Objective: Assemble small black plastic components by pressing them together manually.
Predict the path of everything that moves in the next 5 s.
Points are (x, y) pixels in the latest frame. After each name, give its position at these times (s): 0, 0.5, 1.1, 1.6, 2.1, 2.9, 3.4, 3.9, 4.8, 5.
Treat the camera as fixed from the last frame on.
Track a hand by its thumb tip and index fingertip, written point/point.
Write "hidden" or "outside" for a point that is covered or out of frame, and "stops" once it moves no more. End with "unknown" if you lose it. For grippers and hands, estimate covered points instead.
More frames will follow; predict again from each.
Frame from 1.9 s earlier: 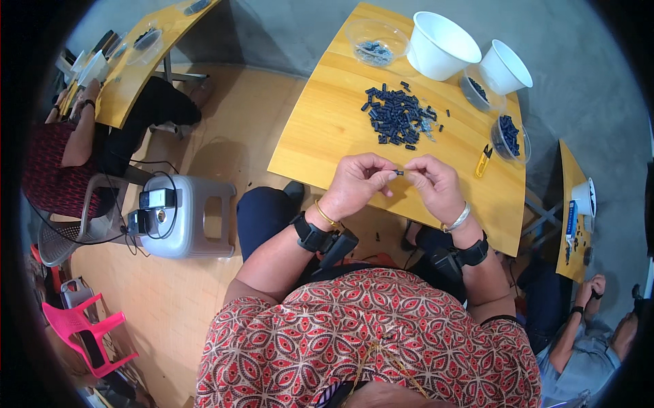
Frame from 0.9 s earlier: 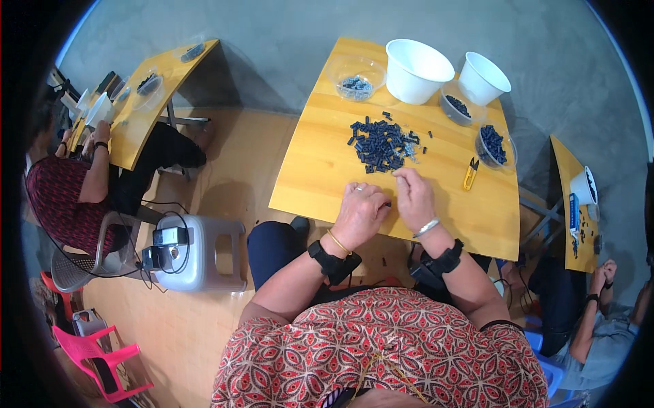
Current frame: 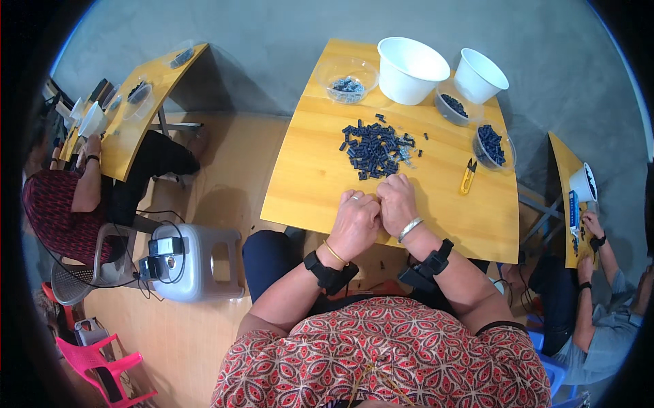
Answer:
small black plastic component: hidden hidden hidden hidden hidden (392, 180) (378, 210) (378, 204) (373, 195) (374, 196)
left hand: (374, 217)/(372, 220) (370, 216)/(370, 219) (370, 197)/(374, 199) (370, 199)/(374, 201) (368, 198)/(375, 195) (368, 200)/(374, 199) (375, 211)/(379, 209) (375, 207)/(377, 206) (365, 200)/(373, 195) (365, 200)/(373, 194)
right hand: (379, 197)/(378, 202) (375, 196)/(378, 201) (383, 200)/(383, 194) (388, 197)/(386, 193) (515, 139)/(516, 133) (398, 185)/(398, 181) (383, 213)/(382, 208) (419, 170)/(418, 166) (392, 191)/(392, 186) (389, 191)/(390, 187)

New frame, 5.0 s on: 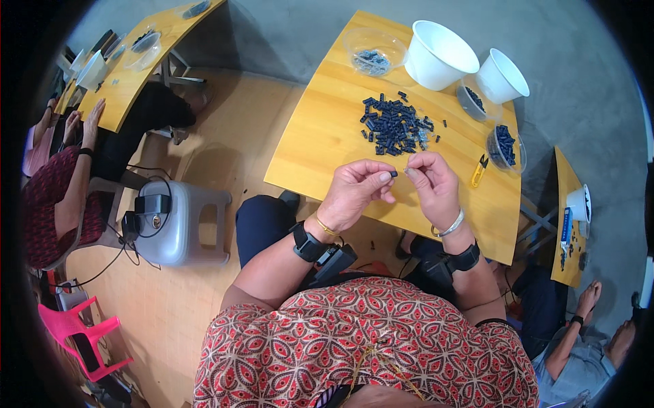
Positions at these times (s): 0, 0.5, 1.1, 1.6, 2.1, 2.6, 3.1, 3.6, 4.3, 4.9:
small gray insert: (408, 170) (400, 172) (395, 175) (398, 175) hidden hidden hidden hidden hidden hidden
small gray insert: hidden hidden hidden hidden hidden hidden hidden hidden (413, 155) (396, 174)
right hand: (408, 173)/(410, 168) (403, 174)/(404, 171) (399, 176)/(400, 174) (406, 173)/(403, 172) (401, 186)/(394, 183) (382, 216)/(390, 173) (441, 156)/(442, 153) (429, 152)/(431, 150) (416, 162)/(417, 160) (400, 177)/(399, 174)

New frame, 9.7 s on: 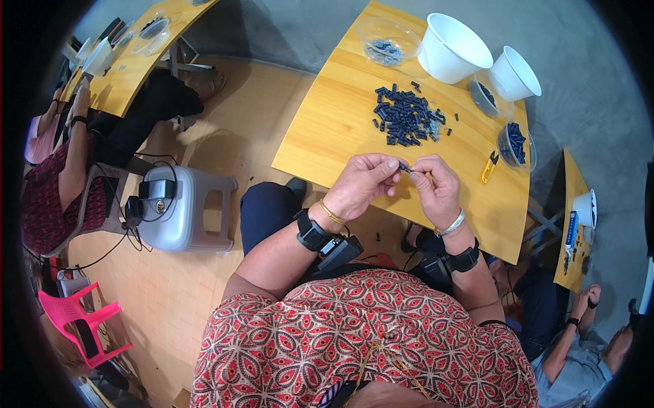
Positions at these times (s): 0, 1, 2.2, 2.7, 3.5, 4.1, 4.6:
small black plastic component: (403, 166) (406, 177) (407, 181) (408, 181) (408, 183) (408, 184) (408, 176)
left hand: (391, 163)/(404, 169) (398, 183)/(398, 179) (398, 185)/(398, 183) (402, 186)/(401, 185) (400, 189)/(402, 190) (404, 187)/(401, 188) (405, 184)/(407, 182)
right hand: (412, 175)/(415, 173) (408, 190)/(407, 186) (423, 190)/(419, 186) (412, 202)/(411, 192) (414, 155)/(409, 149) (411, 201)/(412, 196) (413, 190)/(413, 183)

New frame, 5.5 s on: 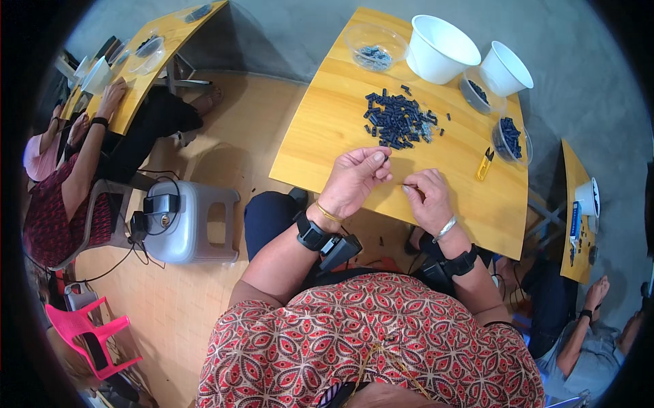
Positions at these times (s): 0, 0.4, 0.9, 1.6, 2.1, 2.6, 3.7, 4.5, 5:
small black plastic component: (386, 158) (387, 162) (393, 165) (394, 172) (394, 171) (400, 172) hidden (403, 166) (404, 166)
small gray insert: (403, 185) (413, 167) (406, 171) hidden hidden hidden hidden hidden hidden
left hand: (376, 155)/(388, 153) (378, 160)/(393, 164) (381, 163)/(393, 166) (385, 167)/(396, 172) (385, 167)/(395, 171) (391, 170)/(398, 169) (388, 183)/(386, 188) (394, 163)/(389, 170) (397, 167)/(399, 168)
right hand: (408, 190)/(408, 184) (413, 175)/(412, 168) (408, 173)/(409, 171) (398, 176)/(401, 178) (399, 173)/(397, 169) (403, 180)/(404, 177) (397, 159)/(391, 156) (402, 177)/(404, 169) (403, 174)/(407, 170)

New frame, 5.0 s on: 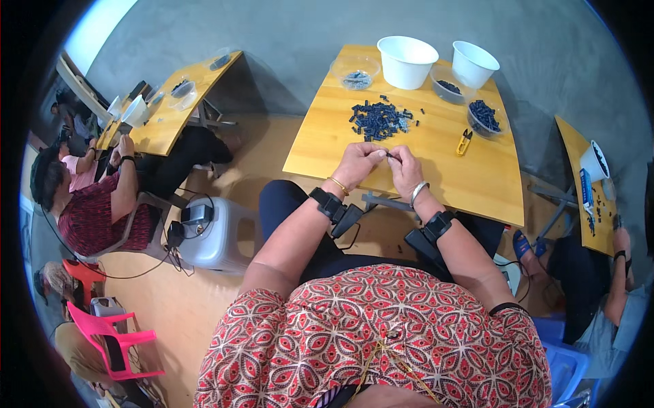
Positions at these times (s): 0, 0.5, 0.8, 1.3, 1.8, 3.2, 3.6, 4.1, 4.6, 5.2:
small black plastic component: hidden hidden hidden hidden hidden (366, 152) (354, 146) (354, 145) (355, 146) (368, 150)
left hand: (383, 155)/(385, 157) (379, 158)/(380, 155) (380, 161)/(382, 158) (377, 162)/(379, 162) (371, 168)/(370, 160) (364, 154)/(365, 152) (349, 150)/(352, 147) (349, 148)/(353, 146) (351, 148)/(354, 146) (360, 151)/(365, 147)
right hand: (390, 162)/(392, 157) (389, 160)/(390, 155) (390, 159)/(390, 154) (389, 164)/(387, 157) (439, 141)/(439, 140) (370, 154)/(368, 150) (372, 126)/(373, 126) (372, 132)/(372, 130) (391, 147)/(393, 145) (395, 150)/(391, 144)

